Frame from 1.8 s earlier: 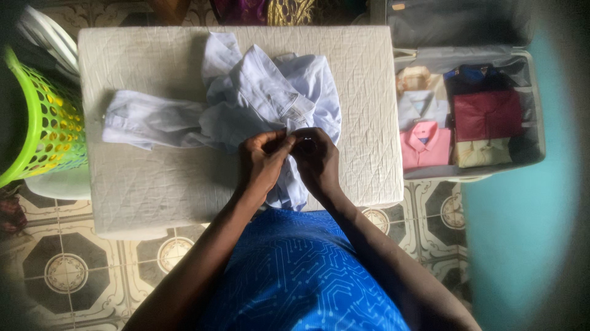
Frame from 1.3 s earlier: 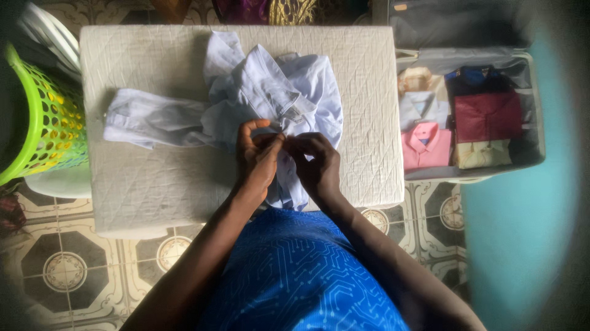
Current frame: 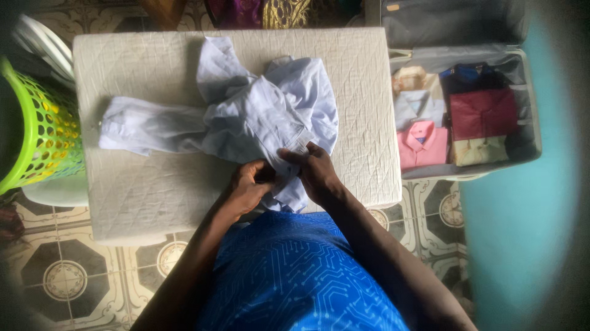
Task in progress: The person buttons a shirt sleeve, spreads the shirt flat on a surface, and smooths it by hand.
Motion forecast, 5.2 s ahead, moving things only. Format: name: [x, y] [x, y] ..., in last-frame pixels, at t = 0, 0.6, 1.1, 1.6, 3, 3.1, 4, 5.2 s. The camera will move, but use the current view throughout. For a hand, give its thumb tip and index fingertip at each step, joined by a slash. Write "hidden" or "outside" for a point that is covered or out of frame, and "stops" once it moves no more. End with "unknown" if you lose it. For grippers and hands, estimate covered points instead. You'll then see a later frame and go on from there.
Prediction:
left hand: [282, 181]/[280, 173] [276, 156]/[273, 152] [255, 125]/[248, 124] [279, 138]/[269, 140] [275, 140]/[280, 143] [274, 143]/[281, 144] [277, 142]/[278, 143] [207, 94]/[211, 93]
right hand: [284, 152]/[285, 146] [281, 163]/[286, 146] [287, 146]/[291, 151] [285, 140]/[289, 138] [282, 149]/[289, 138] [282, 151]/[287, 140] [289, 149]/[286, 146] [300, 177]/[304, 175]

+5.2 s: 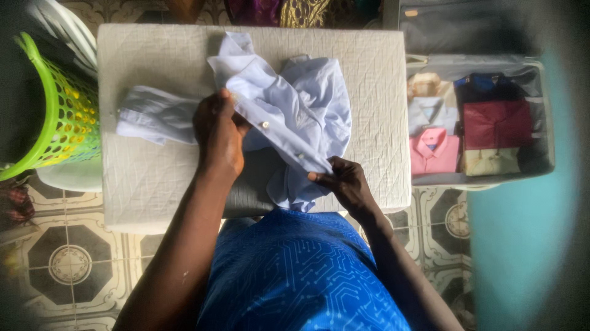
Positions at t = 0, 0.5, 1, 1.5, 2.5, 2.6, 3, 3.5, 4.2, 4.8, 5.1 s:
light blue long-sleeved shirt: [284, 115] [285, 111] [287, 111] [292, 111] [300, 111] [300, 111] [304, 109] [305, 104] [308, 107] stops
left hand: [226, 89]/[229, 88] [279, 126]/[283, 128] [284, 128]/[287, 135] [291, 127]/[293, 132] [316, 128]/[317, 135] [315, 127]/[316, 139] [292, 117]/[296, 120] [315, 126]/[314, 131] [320, 136]/[320, 144] [315, 129]/[316, 138] [295, 118]/[296, 120]
right hand: [312, 178]/[316, 175] [310, 186]/[322, 186] [312, 178]/[317, 175] [317, 169]/[315, 173] [321, 163]/[319, 169] [322, 165]/[318, 170] [326, 165]/[320, 168] [342, 147]/[347, 137] [328, 156]/[331, 141] [319, 160]/[325, 142] [325, 160]/[330, 142]

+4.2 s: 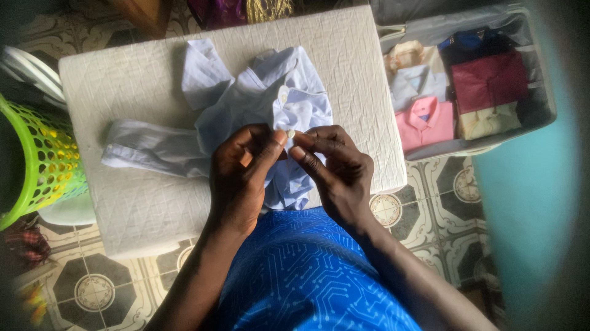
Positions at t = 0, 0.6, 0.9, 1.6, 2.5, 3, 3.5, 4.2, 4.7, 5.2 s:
left hand: [281, 137]/[285, 145] [275, 131]/[281, 139] [250, 123]/[254, 124] [276, 139]/[280, 140] [244, 116]/[248, 113] [292, 145]/[290, 158] [290, 146]/[285, 156] [219, 118]/[234, 110] [270, 140]/[265, 156] [272, 140]/[273, 154]
right hand: [296, 156]/[296, 139] [289, 161]/[288, 142] [295, 160]/[300, 139] [302, 159]/[301, 156] [288, 174]/[286, 164] [305, 157]/[306, 164] [303, 151]/[302, 153] [279, 170]/[276, 168] [290, 158]/[286, 157] [292, 157]/[283, 158]

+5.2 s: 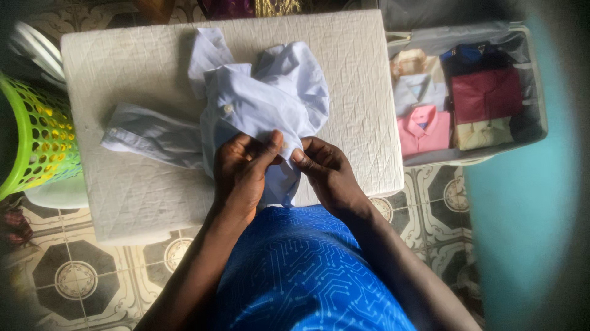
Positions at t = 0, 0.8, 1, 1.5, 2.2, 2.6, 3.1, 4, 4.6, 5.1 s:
light blue long-sleeved shirt: [263, 106] [257, 99] [248, 94] [239, 98] [233, 93] [230, 99] [229, 96] [229, 101] [229, 103] [259, 121]
left hand: [278, 136]/[278, 150] [235, 113]/[226, 121] [220, 104]/[218, 111] [259, 130]/[264, 139] [252, 120]/[252, 135] [264, 131]/[263, 137] [241, 111]/[245, 126] [280, 140]/[276, 156] [279, 140]/[284, 141] [245, 157]/[239, 173]
right hand: [297, 154]/[287, 154] [280, 186]/[282, 182] [288, 174]/[285, 170] [290, 163]/[287, 161] [290, 177]/[288, 174] [284, 186]/[285, 180] [293, 180]/[288, 174] [295, 173]/[296, 166] [295, 173]/[295, 166] [400, 176]/[404, 178]

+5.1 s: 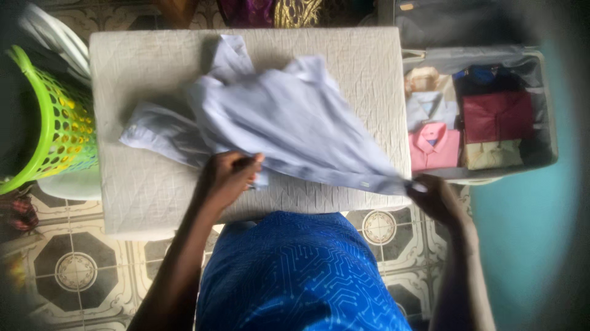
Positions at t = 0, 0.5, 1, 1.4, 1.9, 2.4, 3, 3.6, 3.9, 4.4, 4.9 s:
light blue long-sleeved shirt: [275, 124] [288, 133] [287, 136] [281, 136] [282, 130] [288, 131] [288, 137] [285, 134] [288, 135] [285, 135] [283, 133]
left hand: [261, 158]/[253, 173] [231, 127]/[207, 119] [278, 219]/[277, 197] [256, 156]/[233, 145] [239, 136]/[253, 129] [242, 153]/[254, 148] [232, 150]/[250, 150] [237, 168]/[258, 144] [256, 173]/[256, 145] [230, 150]/[223, 146] [255, 137]/[265, 158]
right hand: [409, 188]/[412, 189] [303, 169]/[302, 153] [292, 157]/[291, 156] [286, 182]/[291, 177] [284, 145]/[286, 127] [321, 141]/[303, 137] [319, 133]/[307, 128] [326, 138]/[317, 108] [321, 132]/[301, 124] [316, 140]/[302, 131] [281, 168]/[274, 156]

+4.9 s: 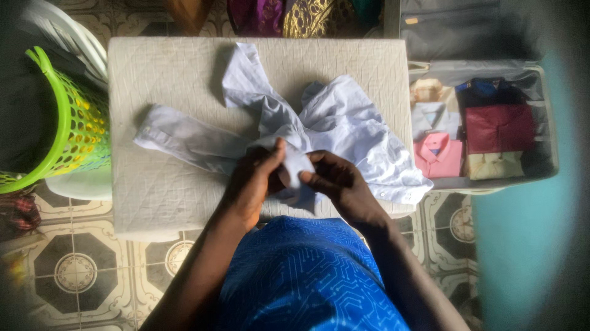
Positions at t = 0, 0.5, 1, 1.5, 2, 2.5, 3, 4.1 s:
left hand: [283, 142]/[288, 163] [222, 131]/[249, 119] [246, 139]/[264, 131] [219, 137]/[244, 133] [288, 157]/[296, 187] [309, 189]/[286, 164] [282, 174]/[273, 165] [294, 175]/[291, 158]
right hand: [307, 173]/[299, 162] [307, 187]/[303, 180] [314, 170]/[304, 176] [307, 180]/[317, 169] [291, 190]/[304, 168] [343, 166]/[347, 160] [344, 165]/[350, 156] [349, 161]/[344, 146]

